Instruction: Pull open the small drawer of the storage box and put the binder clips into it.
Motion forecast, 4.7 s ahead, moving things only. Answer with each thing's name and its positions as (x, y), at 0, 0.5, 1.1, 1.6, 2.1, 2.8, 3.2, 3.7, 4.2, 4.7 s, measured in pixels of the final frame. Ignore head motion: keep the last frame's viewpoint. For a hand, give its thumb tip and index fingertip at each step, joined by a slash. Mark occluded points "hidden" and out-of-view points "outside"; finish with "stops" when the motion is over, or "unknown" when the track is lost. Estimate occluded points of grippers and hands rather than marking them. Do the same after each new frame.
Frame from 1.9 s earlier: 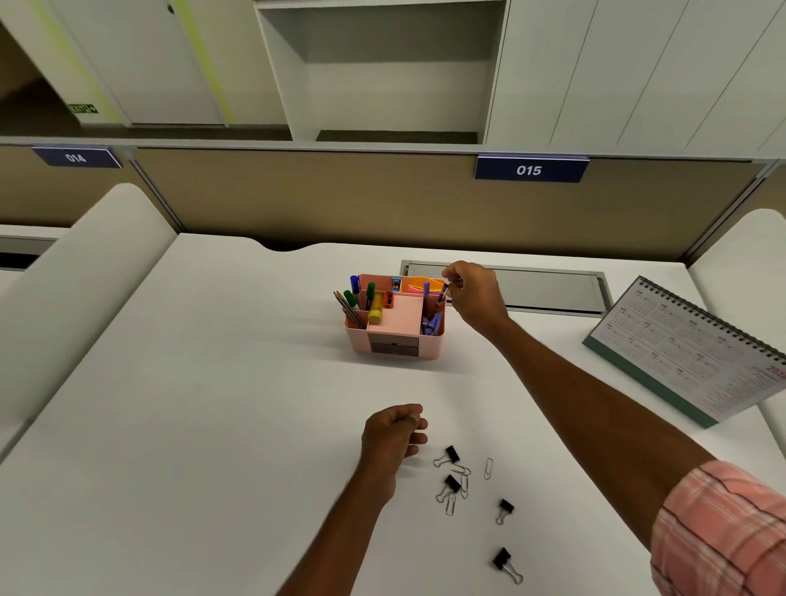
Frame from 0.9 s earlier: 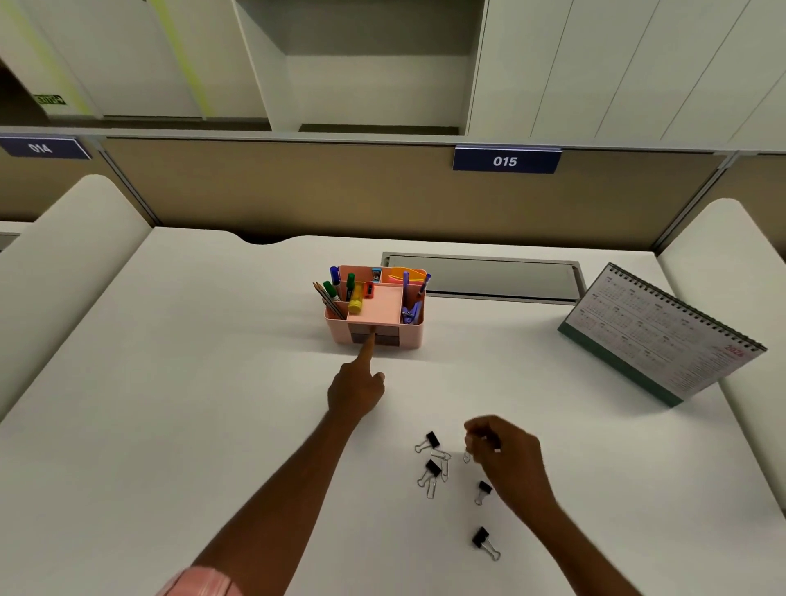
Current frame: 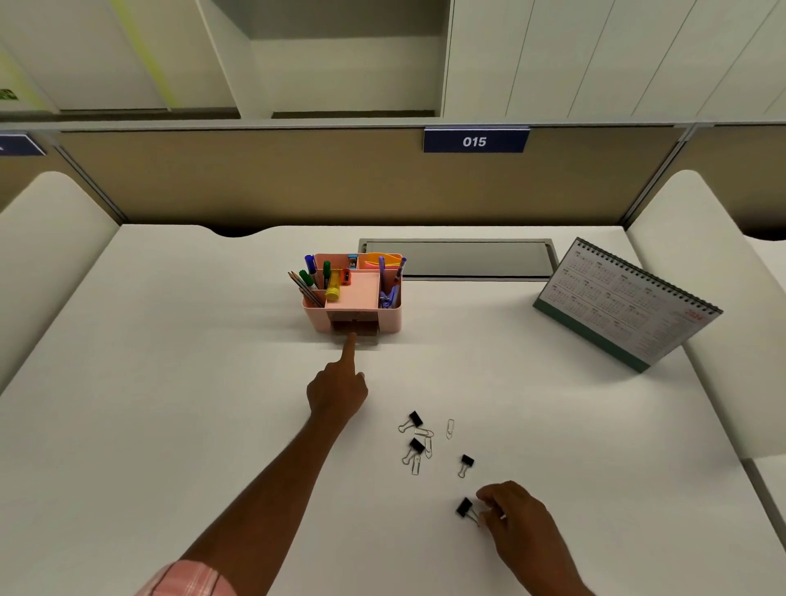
lower small clear drawer: (355, 332) (352, 351) stops
black binder clip: (467, 509) (462, 509) (434, 464) (367, 366) (364, 351) stops
black binder clip: (467, 463) (467, 463) hidden hidden (468, 459) (465, 451) (438, 447) (360, 363) (351, 347) (357, 350)
left hand: (361, 370)/(346, 330) (361, 399)/(343, 356) (430, 458)/(429, 457) (362, 369)/(362, 365) (361, 342)/(349, 346) (395, 364)/(395, 372) (424, 434)/(421, 451) (352, 356)/(349, 365) (340, 345)/(313, 351) (349, 351)/(338, 342)
right hand: (484, 521)/(474, 505) (456, 540)/(458, 514) (432, 476)/(433, 460) (468, 485)/(449, 458) (489, 494)/(463, 476) (465, 460)/(459, 455) (439, 455)/(437, 449) (430, 453)/(409, 431) (437, 456)/(422, 450) (425, 449)/(422, 432)

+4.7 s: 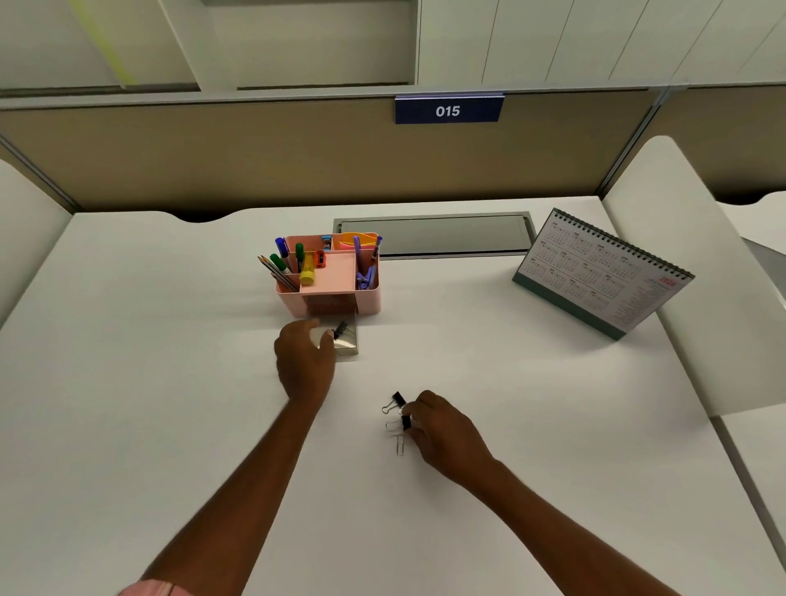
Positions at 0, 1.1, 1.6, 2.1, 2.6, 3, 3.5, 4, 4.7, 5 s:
lower small clear drawer: (336, 335) (336, 335) (336, 335) (336, 335) (336, 335) (336, 335) (336, 335) (336, 335) (332, 324) (333, 315)
black binder clip: (404, 423) (344, 355) (337, 339) (346, 341) (345, 340) (345, 340) (345, 340) (345, 340) (345, 340) hidden
black binder clip: (397, 401) (398, 401) (394, 402) (396, 398) (396, 384) (367, 354) (328, 333) (327, 332) (330, 315) hidden
left hand: (328, 335)/(316, 327) (333, 359)/(339, 358) (329, 330)/(322, 333) (343, 330)/(340, 331) (379, 376)/(379, 381) (352, 351)/(352, 353) (320, 330)/(301, 336) (313, 333)/(313, 333) (353, 349)/(341, 338) (356, 340)/(342, 329)
right hand: (410, 429)/(406, 412) (411, 409)/(404, 395) (415, 404)/(406, 401) (408, 401)/(409, 399) (402, 392)/(402, 377) (405, 399)/(404, 381) (424, 413)/(421, 396) (412, 455)/(433, 385) (432, 471)/(427, 388) (431, 471)/(427, 387)

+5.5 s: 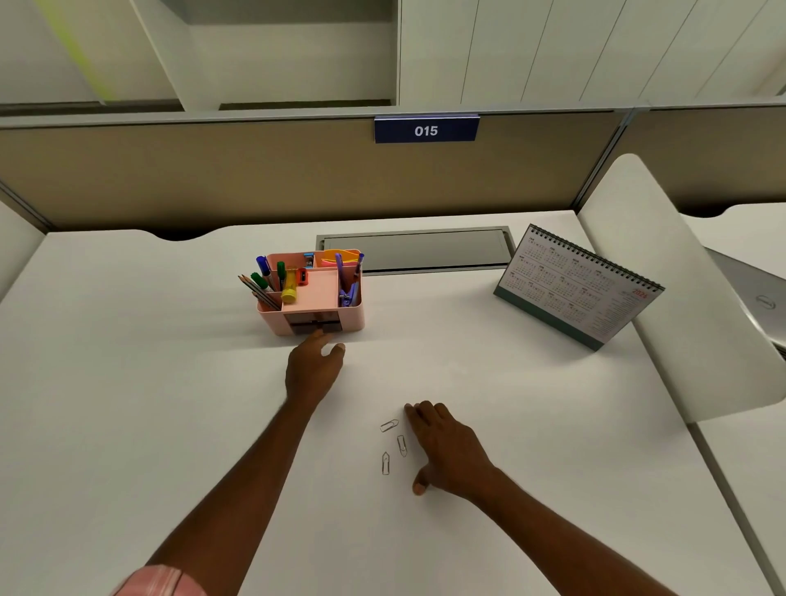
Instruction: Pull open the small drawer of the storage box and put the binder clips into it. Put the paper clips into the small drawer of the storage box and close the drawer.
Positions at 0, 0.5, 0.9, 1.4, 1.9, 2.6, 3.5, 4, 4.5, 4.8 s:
upper small clear drawer: (312, 317) (312, 317) (313, 317) (313, 319) (313, 321) (311, 336) stops
metal paper clip: (386, 463) (386, 463) (386, 463) (386, 463) (386, 463) (386, 463) (386, 463) (383, 452) (378, 460) (368, 443)
left hand: (341, 346)/(328, 336) (330, 332)/(330, 329) (321, 325)/(326, 324) (317, 316)/(322, 319) (319, 333)/(327, 341) (321, 348)/(327, 358) (389, 482)/(378, 453) (388, 454)/(385, 436) (379, 465)/(374, 465) (357, 450)/(365, 443)
right hand: (417, 487)/(411, 401) (417, 487)/(412, 401) (416, 487)/(411, 401) (416, 488)/(411, 402) (416, 487)/(411, 403) (417, 487)/(412, 404) (418, 491)/(444, 433) (414, 485)/(426, 432) (419, 479)/(430, 434) (421, 491)/(435, 440)

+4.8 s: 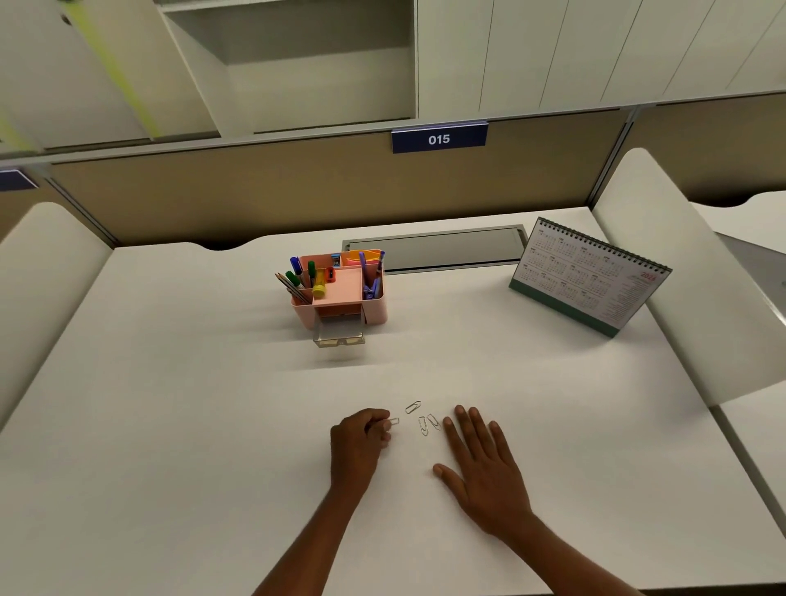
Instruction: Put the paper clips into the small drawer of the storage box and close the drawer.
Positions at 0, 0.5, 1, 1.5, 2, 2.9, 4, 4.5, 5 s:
metal paper clip: (392, 421) (341, 327) (351, 324) stops
metal paper clip: (413, 407) (413, 407) (413, 407) (413, 407) (412, 405) (416, 404) (336, 330) stops
metal paper clip: (434, 421) (434, 421) (434, 421) (434, 421) (429, 413) hidden hidden hidden (419, 410)
left hand: (381, 427)/(389, 420) (337, 329)/(336, 324) (341, 321)/(341, 319) (376, 352)/(378, 351) (411, 406)/(408, 400) (419, 410)/(427, 406) (337, 334)/(324, 327) (332, 329)/(321, 328) (373, 364)/(369, 358)
right hand: (441, 465)/(453, 418) (443, 464)/(453, 419) (442, 462)/(453, 415) (440, 431)/(448, 419) (469, 441)/(454, 439) (472, 442)/(457, 441) (456, 456)/(441, 451) (462, 454)/(446, 451) (435, 429)/(437, 425)

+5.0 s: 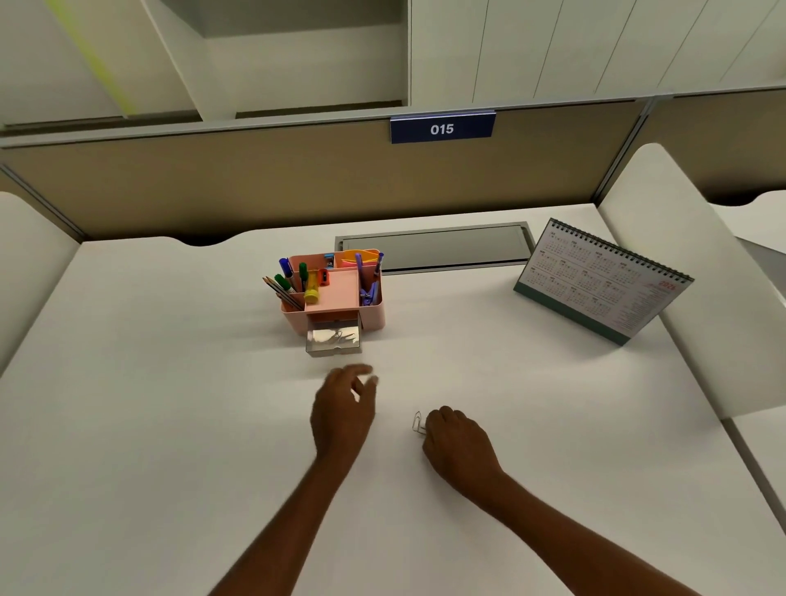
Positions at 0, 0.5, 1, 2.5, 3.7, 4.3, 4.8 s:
metal paper clip: (416, 420) (416, 420) hidden (408, 420) (411, 420) (337, 326) (342, 337)
metal paper clip: (422, 430) (414, 430) (351, 355) (328, 340) (328, 340) hidden hidden
left hand: (373, 380)/(369, 373) (411, 430)/(412, 434) (347, 357)/(345, 357) (396, 418)/(399, 413) (395, 418)/(395, 426) (335, 336)/(330, 333) (330, 332)/(324, 331)
right hand: (438, 447)/(441, 444) (425, 430)/(424, 435) (439, 427)/(426, 427) (430, 423)/(437, 430) (425, 420)/(435, 425) (422, 420)/(432, 421) (423, 419)/(429, 419)

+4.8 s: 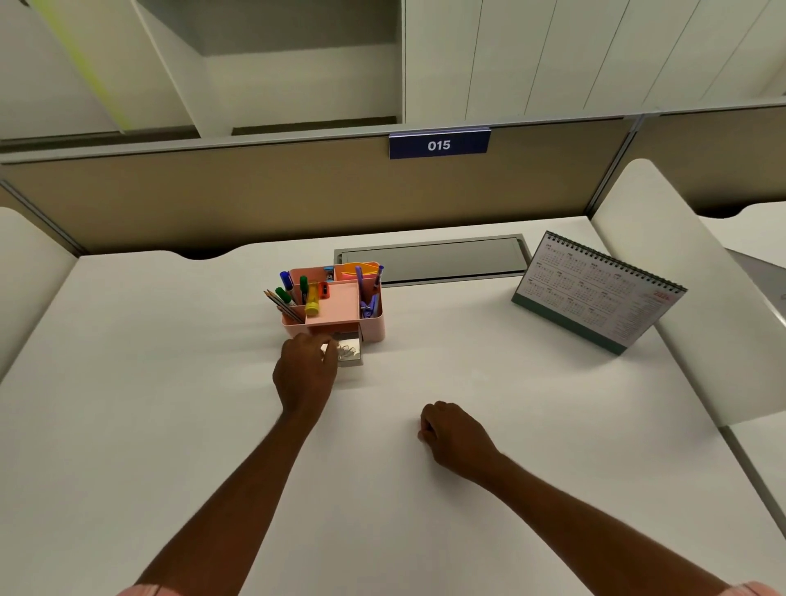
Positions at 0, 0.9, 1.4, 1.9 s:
upper small clear drawer: (343, 348) (333, 340) (333, 333) (333, 332)
left hand: (331, 345)/(325, 343) (336, 379)/(324, 361) (339, 366)/(330, 347) (348, 365)/(339, 360)
right hand: (425, 430)/(430, 431) (359, 414)/(351, 359) (354, 389)/(350, 336) (358, 384)/(354, 333)

